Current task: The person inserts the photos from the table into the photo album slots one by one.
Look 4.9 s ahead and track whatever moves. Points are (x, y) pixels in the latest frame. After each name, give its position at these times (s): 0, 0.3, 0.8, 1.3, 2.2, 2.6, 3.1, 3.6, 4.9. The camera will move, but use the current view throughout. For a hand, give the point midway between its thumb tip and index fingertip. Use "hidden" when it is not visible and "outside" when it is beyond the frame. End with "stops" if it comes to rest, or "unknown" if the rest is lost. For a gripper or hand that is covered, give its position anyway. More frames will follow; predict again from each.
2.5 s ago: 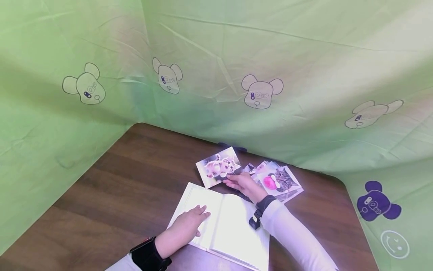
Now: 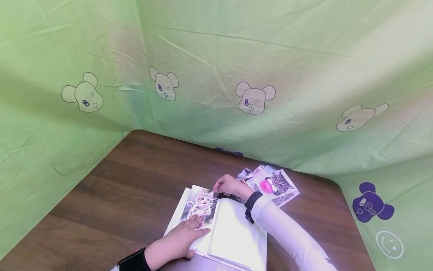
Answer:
photo of tabby cat with pink flower: (275, 187) (275, 187) (275, 187) (275, 184) (264, 177) (247, 179) (247, 180) (245, 186) (243, 184)
left hand: (201, 248) (200, 248) (200, 249) (223, 243) (237, 249) stops
right hand: (214, 195) (214, 202) (231, 190) (287, 186) (277, 184) (260, 187) (261, 187) (259, 193) (257, 193)

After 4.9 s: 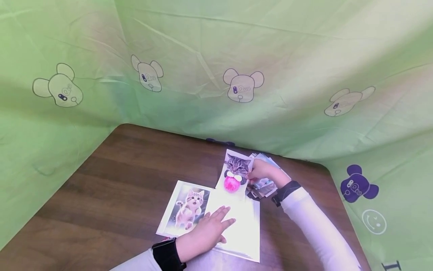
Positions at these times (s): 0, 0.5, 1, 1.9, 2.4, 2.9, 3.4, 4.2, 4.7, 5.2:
white photo album: (207, 218) (209, 218) (211, 219) (212, 220) (212, 220) (212, 220) (212, 220) (214, 221) (213, 220) (217, 218)
photo of tabby cat with pink flower: (235, 175) (236, 175) (236, 178) (231, 202) (228, 216) (228, 219) (228, 219) hidden hidden hidden
photo of gray kitten on pastel background: (266, 165) (266, 165) (266, 165) (266, 165) (266, 165) (266, 165) (266, 174) (264, 179) (258, 178) (247, 166)
left hand: (231, 237) (233, 237) (236, 242) (234, 249) (235, 249) (235, 248) (232, 247) (212, 217) (212, 243) (223, 240)
right hand: (249, 182) (251, 180) (244, 174) (239, 182) (236, 197) (265, 171) (273, 173) (269, 166) (264, 172) (251, 168)

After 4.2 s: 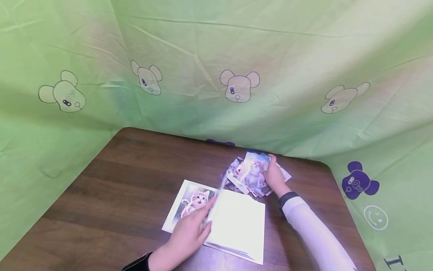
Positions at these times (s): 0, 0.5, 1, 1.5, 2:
photo of gray kitten on pastel background: (254, 172) (248, 171) (237, 159) (214, 160) hidden
left hand: (212, 215) (212, 241) (223, 238) (204, 224) unknown
right hand: (269, 164) (264, 171) (251, 167) (225, 171) unknown

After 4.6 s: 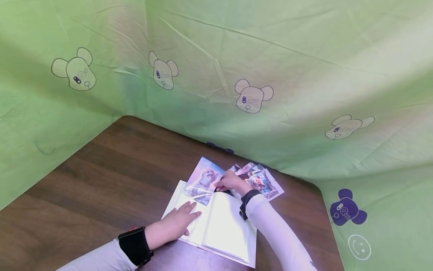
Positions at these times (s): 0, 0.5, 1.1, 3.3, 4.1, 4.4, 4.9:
photo of gray kitten on pastel background: (204, 181) (203, 184) (200, 193) (191, 211) stops
colorful photo of orange and white cat: (259, 183) (259, 183) (259, 183) (256, 184) (254, 170) (246, 173) (245, 174)
left hand: (193, 229) (192, 238) (192, 240) (218, 244) (228, 246) stops
right hand: (215, 187) (217, 175) (214, 178) (266, 190) (259, 185) (250, 187) (248, 187)

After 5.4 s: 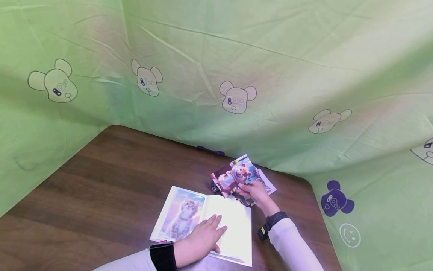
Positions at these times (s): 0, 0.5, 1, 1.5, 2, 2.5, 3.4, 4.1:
colorful photo of orange and white cat: (235, 175) (235, 175) (235, 179) (232, 176) (234, 176) (233, 176) (233, 182) (227, 183)

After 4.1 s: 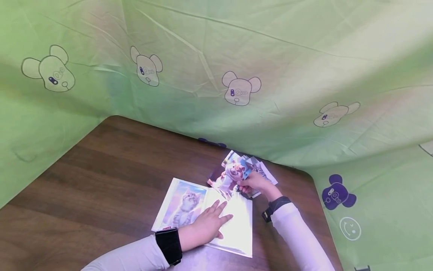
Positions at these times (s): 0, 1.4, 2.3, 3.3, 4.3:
colorful photo of orange and white cat: (229, 175) (224, 195) (221, 217) hidden hidden
photo of tabby cat with pink ball: hidden (261, 175) hidden (244, 178) (203, 160)
left hand: (228, 232) (225, 244) (225, 242) (192, 220) (190, 220)
right hand: (239, 188) (233, 178) unknown

